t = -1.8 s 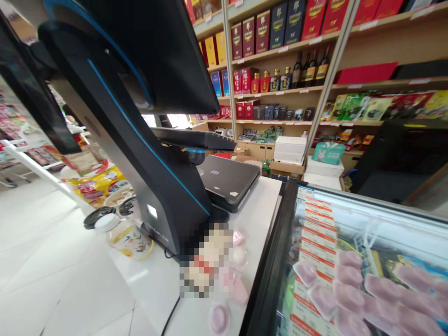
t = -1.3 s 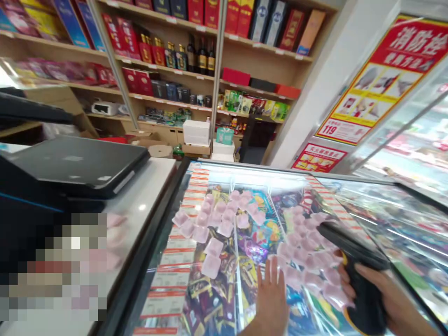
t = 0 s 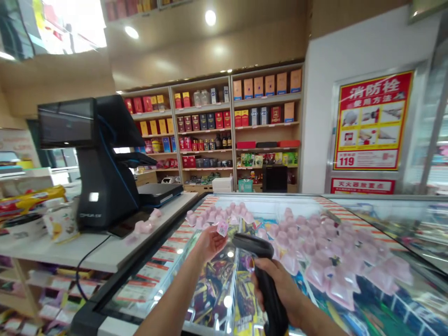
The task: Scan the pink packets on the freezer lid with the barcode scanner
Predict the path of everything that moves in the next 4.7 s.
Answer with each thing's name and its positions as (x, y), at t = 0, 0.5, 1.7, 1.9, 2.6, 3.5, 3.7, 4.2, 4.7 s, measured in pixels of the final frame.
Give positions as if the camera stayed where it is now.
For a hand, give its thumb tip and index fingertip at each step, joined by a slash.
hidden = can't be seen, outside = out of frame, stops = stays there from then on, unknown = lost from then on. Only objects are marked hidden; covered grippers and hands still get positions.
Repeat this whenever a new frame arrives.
black and yellow barcode scanner: (265, 278) (305, 270) (267, 287) (283, 276) (278, 255) (250, 277) (262, 268) (264, 257) (252, 261)
pink jelly packet: (222, 228) (256, 244) (253, 247) (253, 247) (253, 247) (253, 247) (253, 247) (253, 247) hidden
pink jelly packet: hidden hidden hidden (213, 226) (218, 217) (203, 230) (211, 235) (233, 243) (233, 243)
left hand: (218, 228)/(225, 233) (256, 252)/(255, 245) (215, 227)/(218, 227) unknown
right hand: (257, 257)/(254, 270) (294, 248)/(290, 252) (259, 260)/(254, 270) (274, 251)/(270, 258) (271, 237)/(268, 240) (243, 254)/(239, 266) (254, 248)/(251, 254) (256, 239)/(252, 244) (245, 242)/(242, 249)

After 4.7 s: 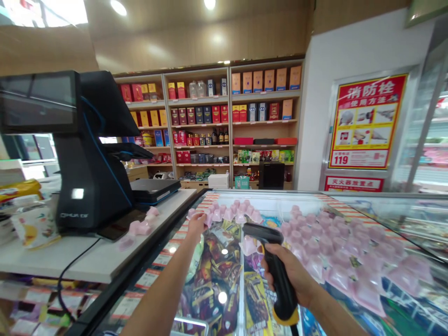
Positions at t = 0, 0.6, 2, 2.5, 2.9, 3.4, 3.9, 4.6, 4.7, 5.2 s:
black and yellow barcode scanner: (276, 266) (289, 281) (268, 265) (281, 277) (304, 263) (278, 255) (266, 263) (285, 280) (285, 280) (301, 262)
pink jelly packet: (206, 220) (222, 221) hidden hidden hidden hidden hidden hidden hidden hidden
pink jelly packet: hidden hidden (199, 219) (215, 218) (240, 247) (250, 256) stops
pink jelly packet: hidden hidden hidden hidden hidden hidden hidden (220, 220) (223, 219) (229, 240)
left hand: (206, 212)/(207, 213) (216, 213)/(221, 214) (197, 211)/(199, 212) (210, 210)/(214, 213) (240, 246)/(241, 240) (214, 215)/(214, 212) unknown
right hand: (266, 245)/(262, 253) (276, 255)/(272, 265) (257, 245)/(255, 258) (268, 254)/(262, 265) (292, 241)/(286, 246) (270, 236)/(264, 241) (258, 241)/(253, 248) (275, 251)/(268, 261) (276, 251)/(268, 261) (290, 238)/(284, 244)

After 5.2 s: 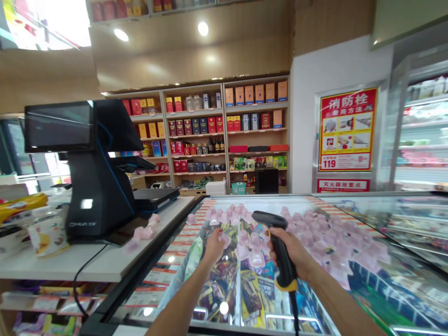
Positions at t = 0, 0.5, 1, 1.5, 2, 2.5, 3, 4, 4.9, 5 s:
black and yellow barcode scanner: (279, 247) (282, 241) (278, 244) (264, 257) (275, 250) (273, 244) (268, 249) (269, 250) (258, 244) (256, 246)
pink jelly packet: (225, 239) (245, 235) (245, 235) hidden hidden hidden hidden hidden hidden hidden
pink jelly packet: hidden (215, 218) (228, 215) (218, 219) (232, 247) (232, 251) stops
pink jelly packet: hidden hidden hidden hidden hidden hidden (211, 220) (216, 234) (219, 254) (219, 254)
left hand: (225, 234)/(225, 231) (240, 228)/(240, 220) (231, 213)/(231, 213) (214, 217)/(218, 218) (234, 244)/(233, 241) (214, 221)/(212, 217) (212, 215)/(212, 216) (216, 230)/(217, 229) (195, 219)/(192, 217) (193, 219)/(191, 217)
right hand: (271, 229)/(267, 235) (275, 226)/(271, 229) (271, 227)/(267, 232) (256, 238)/(254, 245) (267, 232)/(263, 237) (266, 228)/(262, 231) (261, 232)/(258, 238) (261, 232)/(256, 240) (252, 230)/(248, 233) (250, 231)/(246, 235)

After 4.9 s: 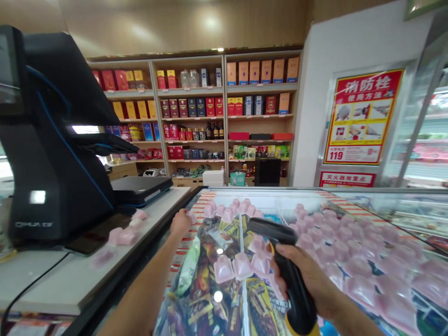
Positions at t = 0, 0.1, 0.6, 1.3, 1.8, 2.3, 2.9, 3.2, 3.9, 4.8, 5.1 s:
black and yellow barcode scanner: (288, 269) (286, 272) (278, 279) (299, 314) (317, 275) (314, 262) (300, 288) (303, 276) (292, 259) (296, 272) (317, 262)
pink jelly packet: (190, 217) (191, 217) (189, 224) (204, 231) (212, 263) stops
pink jelly packet: hidden hidden hidden hidden hidden (228, 211) (220, 218) (228, 239) (233, 250) (233, 250) hidden
pink jelly packet: hidden hidden hidden hidden hidden hidden hidden (210, 213) (210, 208) (218, 226) (234, 241)
left hand: (191, 215)/(188, 213) (189, 216)/(186, 213) (194, 221)/(191, 218) (197, 221)/(200, 217) (218, 228)/(216, 226) (233, 207)/(231, 206) (215, 208)/(219, 209) (229, 222)/(230, 222) (210, 207)/(207, 204) (220, 216)/(221, 216) (238, 223)/(236, 221)
right hand: (278, 247)/(269, 248) (276, 248)/(267, 250) (267, 254)/(260, 258) (280, 274)/(273, 291) (302, 247)/(294, 251) (303, 239)/(295, 244) (283, 256)/(278, 269) (287, 248)/(283, 261) (280, 237)/(275, 245) (283, 244)/(278, 255) (303, 237)/(298, 245)

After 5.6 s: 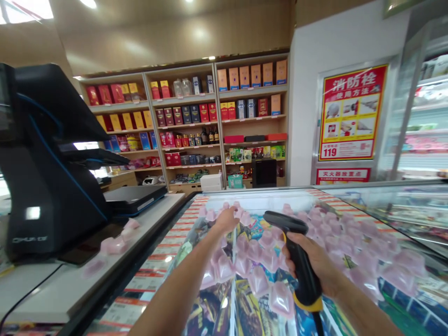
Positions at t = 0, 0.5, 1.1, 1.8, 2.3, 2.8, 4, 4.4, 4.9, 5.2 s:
black and yellow barcode scanner: (299, 256) (294, 259) (267, 274) (266, 250) (266, 247) (248, 289) (263, 249) (250, 255) (238, 279) (251, 277)
pink jelly packet: hidden (232, 212) (201, 225) (197, 253) (197, 253) (197, 253) hidden hidden hidden hidden
pink jelly packet: hidden hidden hidden (210, 212) (211, 215) (198, 225) hidden hidden hidden hidden
pink jelly packet: hidden hidden hidden hidden hidden hidden (197, 205) (191, 208) (169, 232) (160, 262)
left hand: (239, 218)/(237, 213) (233, 209)/(234, 209) (199, 221)/(200, 220) (212, 213)/(211, 208) (214, 208)/(215, 209) (196, 224)/(200, 218) (206, 205)/(207, 202) (196, 206)/(199, 205) (184, 221)/(188, 217) (182, 238)/(184, 239)
right hand: (287, 235)/(282, 239) (284, 237)/(279, 243) (255, 247)/(252, 258) (256, 235)/(258, 250) (257, 236)/(257, 245) (236, 260)/(234, 271) (255, 232)/(254, 242) (242, 235)/(240, 243) (229, 251)/(228, 264) (238, 250)/(238, 259)

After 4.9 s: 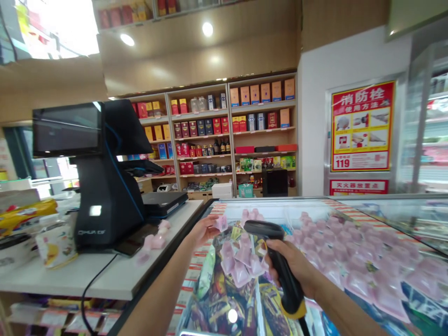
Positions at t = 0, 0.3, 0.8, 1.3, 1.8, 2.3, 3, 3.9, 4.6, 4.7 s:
black and yellow barcode scanner: (279, 262) (288, 262) (305, 244) (304, 251) (293, 265) (307, 256) (324, 248) (285, 257) (295, 249) (296, 249)
pink jelly packet: (221, 223) (212, 247) (227, 254) (227, 254) (227, 254) hidden hidden hidden hidden hidden
pink jelly packet: hidden hidden (246, 220) (245, 215) (231, 223) (222, 240) (230, 235) hidden hidden hidden
pink jelly packet: hidden hidden hidden hidden hidden (260, 220) (265, 215) (216, 229) (229, 238) (231, 238)
left hand: (217, 221)/(220, 218) (215, 236)/(215, 237) (244, 216)/(242, 213) (246, 211)/(246, 212) (229, 217)/(231, 218) (227, 228)/(224, 227) (269, 212)/(267, 211) (224, 220)/(224, 218) (233, 235)/(231, 235) (238, 240)/(235, 236)
right hand: (269, 241)/(267, 251) (276, 241)/(275, 248) (294, 229)/(292, 234) (293, 232)/(291, 240) (280, 242)/(278, 253) (295, 238)/(293, 244) (313, 233)/(310, 238) (273, 239)/(273, 247) (286, 234)/(284, 241) (287, 234)/(285, 240)

